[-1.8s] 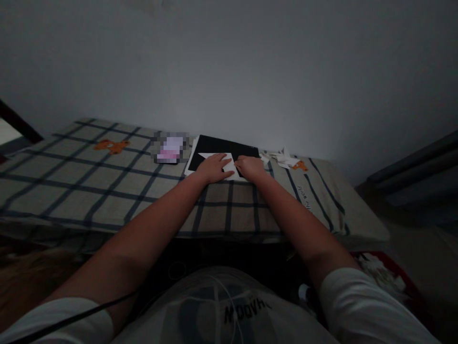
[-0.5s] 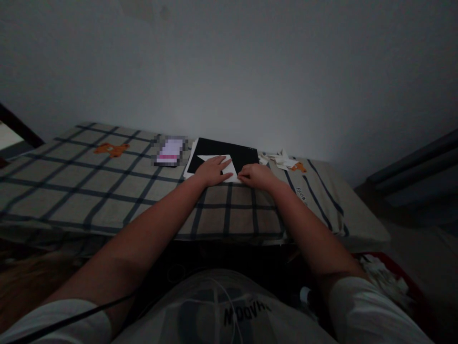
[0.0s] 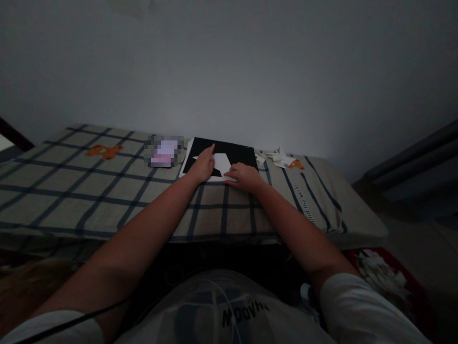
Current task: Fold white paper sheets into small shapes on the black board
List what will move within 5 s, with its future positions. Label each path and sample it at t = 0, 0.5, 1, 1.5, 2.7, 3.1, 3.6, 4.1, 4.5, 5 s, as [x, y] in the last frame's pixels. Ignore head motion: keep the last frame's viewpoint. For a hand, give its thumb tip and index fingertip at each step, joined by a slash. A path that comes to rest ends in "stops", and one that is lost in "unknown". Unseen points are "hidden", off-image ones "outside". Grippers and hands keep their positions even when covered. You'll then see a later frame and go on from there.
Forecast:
white rectangular paper strip: hidden hidden [229, 161] [231, 167] [229, 170] [230, 170] [231, 169] [228, 167] [230, 168] [227, 166]
left hand: [214, 160]/[216, 145] [212, 163]/[217, 160] [228, 169]/[229, 158] [227, 171]/[231, 162] [224, 171]/[223, 158] stops
right hand: [225, 182]/[225, 176] [234, 172]/[234, 174] [235, 174]/[236, 179] [227, 153]/[230, 157] [231, 161]/[229, 158] [234, 161]/[229, 159] [234, 159]/[232, 158] [232, 160]/[231, 156] [235, 161]/[232, 157] [231, 158]/[231, 154]

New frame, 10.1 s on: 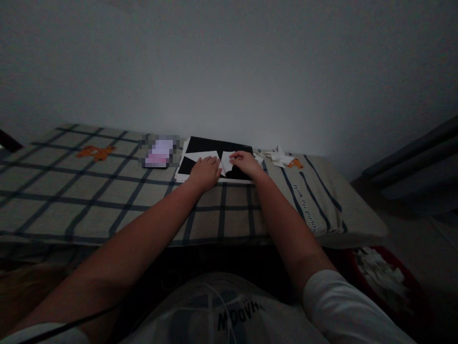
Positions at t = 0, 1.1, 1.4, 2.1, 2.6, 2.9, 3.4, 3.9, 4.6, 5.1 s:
left hand: [221, 169]/[221, 161] [222, 170]/[220, 162] [221, 170]/[223, 165] [223, 170]/[223, 163] [223, 171]/[224, 169] stops
right hand: [230, 161]/[229, 159] [231, 163]/[230, 159] [234, 161]/[232, 159] [233, 162]/[231, 159] [237, 162]/[232, 160] [238, 162]/[233, 161] [236, 161]/[234, 159] [236, 161]/[233, 158] [239, 162]/[234, 159] [240, 161]/[234, 159]

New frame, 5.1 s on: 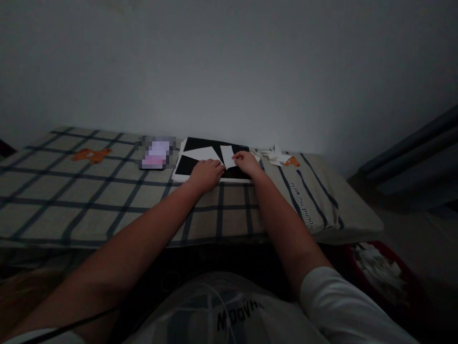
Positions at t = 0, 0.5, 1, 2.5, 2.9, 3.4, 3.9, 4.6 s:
white rectangular paper strip: [228, 157] [229, 156] [225, 144] [215, 152] [215, 154] [216, 154] [216, 161] [216, 153]
left hand: [224, 172]/[224, 169] [225, 173]/[225, 170] [218, 159]/[221, 157] [216, 158]/[214, 156] [215, 157]/[210, 163] [216, 157]/[213, 161] [212, 154]/[210, 153] [208, 153]/[206, 151]
right hand: [238, 161]/[232, 159] [239, 160]/[234, 158] [234, 150]/[230, 145] [219, 153]/[222, 153] [220, 151]/[221, 153] [221, 150]/[222, 155] [220, 155]/[220, 159] [219, 153]/[219, 153]

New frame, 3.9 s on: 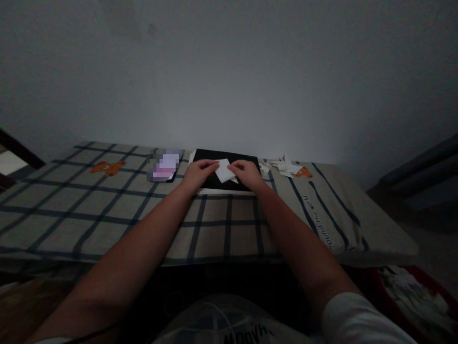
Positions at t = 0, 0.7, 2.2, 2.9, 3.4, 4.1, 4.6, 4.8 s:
white rectangular paper strip: [225, 172] [224, 164] [222, 161] [223, 164] [224, 166] [223, 164] [223, 167] [223, 170]

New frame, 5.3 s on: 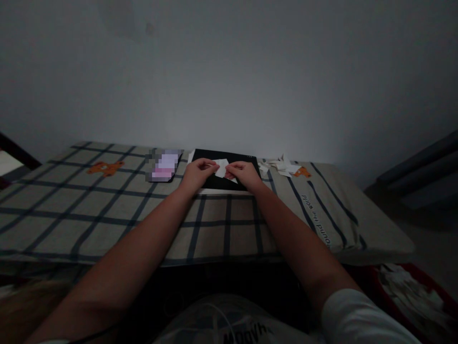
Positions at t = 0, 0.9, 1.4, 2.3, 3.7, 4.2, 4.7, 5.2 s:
left hand: [220, 167]/[216, 165] [221, 168]/[217, 167] [221, 167]/[217, 168] [221, 167]/[218, 169] [221, 169]/[219, 172] [222, 173]/[218, 175] [219, 170]/[219, 168] [224, 169]/[221, 170]

